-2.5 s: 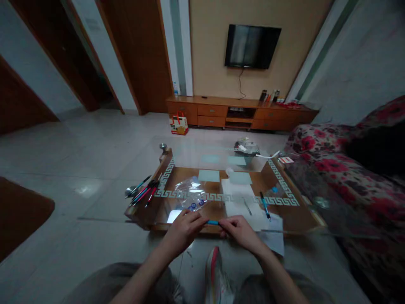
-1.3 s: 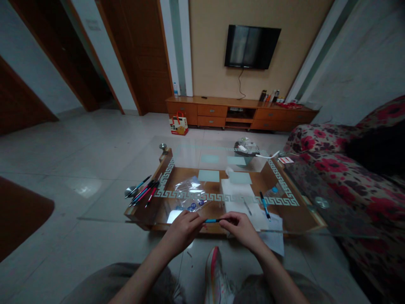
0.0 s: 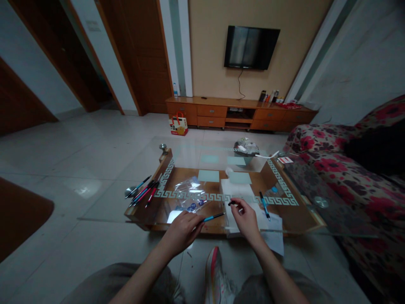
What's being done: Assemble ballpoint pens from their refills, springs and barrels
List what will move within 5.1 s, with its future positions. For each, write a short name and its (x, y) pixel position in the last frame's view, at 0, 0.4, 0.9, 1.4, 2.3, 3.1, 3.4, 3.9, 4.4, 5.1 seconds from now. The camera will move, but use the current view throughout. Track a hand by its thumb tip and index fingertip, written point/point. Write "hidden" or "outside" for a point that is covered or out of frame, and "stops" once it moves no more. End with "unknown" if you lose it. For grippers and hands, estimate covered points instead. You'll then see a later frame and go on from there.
right hand: (233, 205)/(232, 200) (231, 206)/(228, 197) (231, 207)/(226, 198) (230, 208)/(226, 197) (222, 215)/(221, 231) (221, 219)/(221, 232) (221, 219)/(221, 232) (219, 221)/(218, 223) (223, 215)/(221, 226) (221, 217)/(221, 219)

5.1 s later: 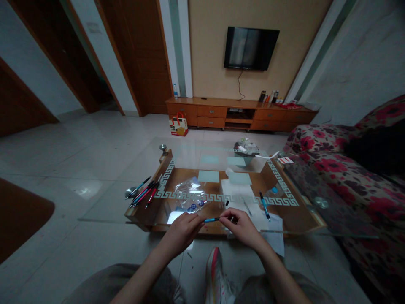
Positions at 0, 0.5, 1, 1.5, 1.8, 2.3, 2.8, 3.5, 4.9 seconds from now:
blue pen barrel: (207, 220) (207, 221) (207, 220) (207, 220) (207, 220) (207, 220) (207, 220) (207, 222) (201, 212)
black pen grip section: (218, 219) (218, 220) (218, 219) (218, 218) (218, 218) (218, 218) (224, 213) (224, 210) (221, 200)
thin white pen refill: hidden hidden hidden hidden hidden hidden (217, 215) (217, 214) (205, 203)
right hand: (221, 218)/(221, 220) (223, 215)/(223, 225) (221, 220)/(220, 213) (222, 218)/(222, 219) (222, 220)/(222, 216) (222, 217)/(224, 218) (229, 211)/(229, 210) (229, 206)/(228, 203) (222, 203)/(220, 200)

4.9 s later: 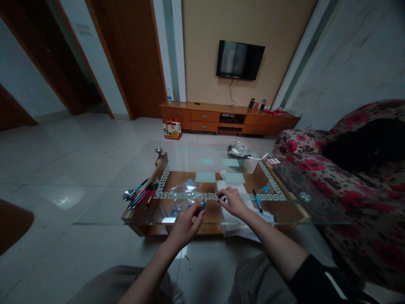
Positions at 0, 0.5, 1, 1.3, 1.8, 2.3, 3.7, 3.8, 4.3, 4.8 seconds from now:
right hand: (220, 200)/(218, 197) (220, 201)/(217, 195) (222, 198)/(219, 187) (218, 207)/(211, 194) (216, 210)/(210, 196) (216, 210)/(210, 196) (233, 194)/(231, 189) (232, 195)/(230, 192) (228, 201)/(226, 198) (234, 192)/(229, 191)

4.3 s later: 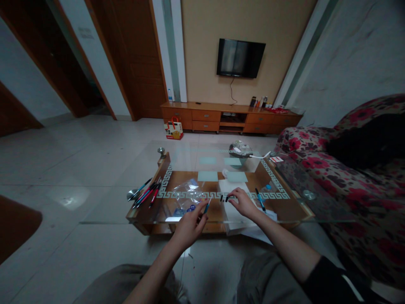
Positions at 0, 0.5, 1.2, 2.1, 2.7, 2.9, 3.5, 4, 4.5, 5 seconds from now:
blue pen barrel: (206, 209) (206, 208) (208, 214) (200, 204) (201, 205) (201, 205) (204, 203) (210, 212) (202, 202) (199, 202)
thin white pen refill: (210, 201) (210, 201) (217, 207) (219, 207) (220, 203) stops
left hand: (206, 216)/(209, 202) (205, 217)/(209, 203) (206, 220)/(215, 207) (199, 210)/(201, 204) (199, 211)/(202, 205) (199, 210)/(202, 205) (199, 211)/(205, 202) (204, 217)/(213, 210) (199, 208)/(203, 199) (201, 205)/(203, 202)
right hand: (230, 200)/(228, 197) (236, 191)/(232, 189) (225, 205)/(222, 204) (233, 201)/(232, 202) (236, 204)/(234, 204) (236, 204)/(234, 204) (227, 193)/(225, 197) (216, 208)/(211, 210) (217, 211)/(213, 205) (241, 185)/(246, 185)

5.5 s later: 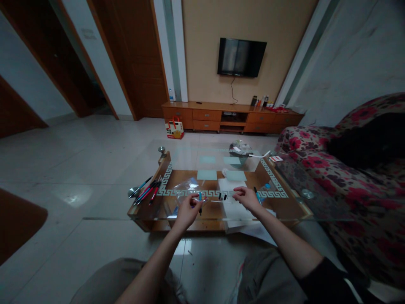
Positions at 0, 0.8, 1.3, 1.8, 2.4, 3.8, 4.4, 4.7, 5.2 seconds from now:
blue pen barrel: (201, 201) (205, 199) (202, 201) (202, 201) (202, 200) (204, 201) (213, 207) stops
left hand: (203, 201)/(201, 196) (205, 201)/(205, 194) (196, 202)/(195, 192) (195, 204)/(194, 192) (198, 200)/(197, 192) (202, 209)/(203, 199) (211, 216)/(217, 205) stops
right hand: (233, 196)/(234, 192) (232, 194)/(233, 197) (241, 191)/(240, 195) (238, 195)/(236, 195) (235, 199)/(234, 199) (238, 196)/(238, 198) (222, 200)/(218, 200) stops

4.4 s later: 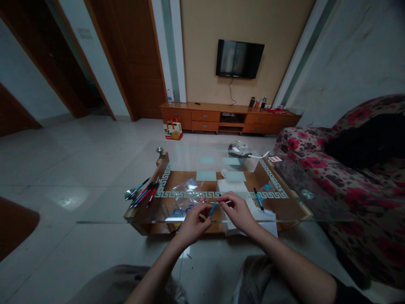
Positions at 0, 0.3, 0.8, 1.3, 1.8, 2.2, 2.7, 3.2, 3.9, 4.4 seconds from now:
blue pen barrel: (213, 209) (213, 210) (214, 210) (211, 207) (210, 208) (209, 207) (201, 203) (202, 203) (210, 208) (213, 210)
thin white pen refill: (219, 203) (219, 203) (219, 203) (219, 203) (219, 203) (219, 204) (216, 205) (215, 203) (220, 201) (224, 197)
left hand: (210, 218)/(216, 207) (211, 219)/(217, 209) (210, 219)/(217, 210) (211, 215)/(214, 207) (211, 215)/(213, 208) (210, 214)/(212, 206) (204, 210)/(205, 204) (205, 208)/(206, 203) (214, 214)/(214, 210) (213, 218)/(214, 212)
right hand: (222, 202)/(218, 202) (221, 201)/(220, 202) (220, 204)/(218, 202) (234, 192)/(230, 191) (233, 202)/(232, 202) (233, 203)/(232, 204) (228, 203)/(226, 204) (225, 202)/(224, 203) (226, 195)/(223, 195) (235, 188)/(232, 188)

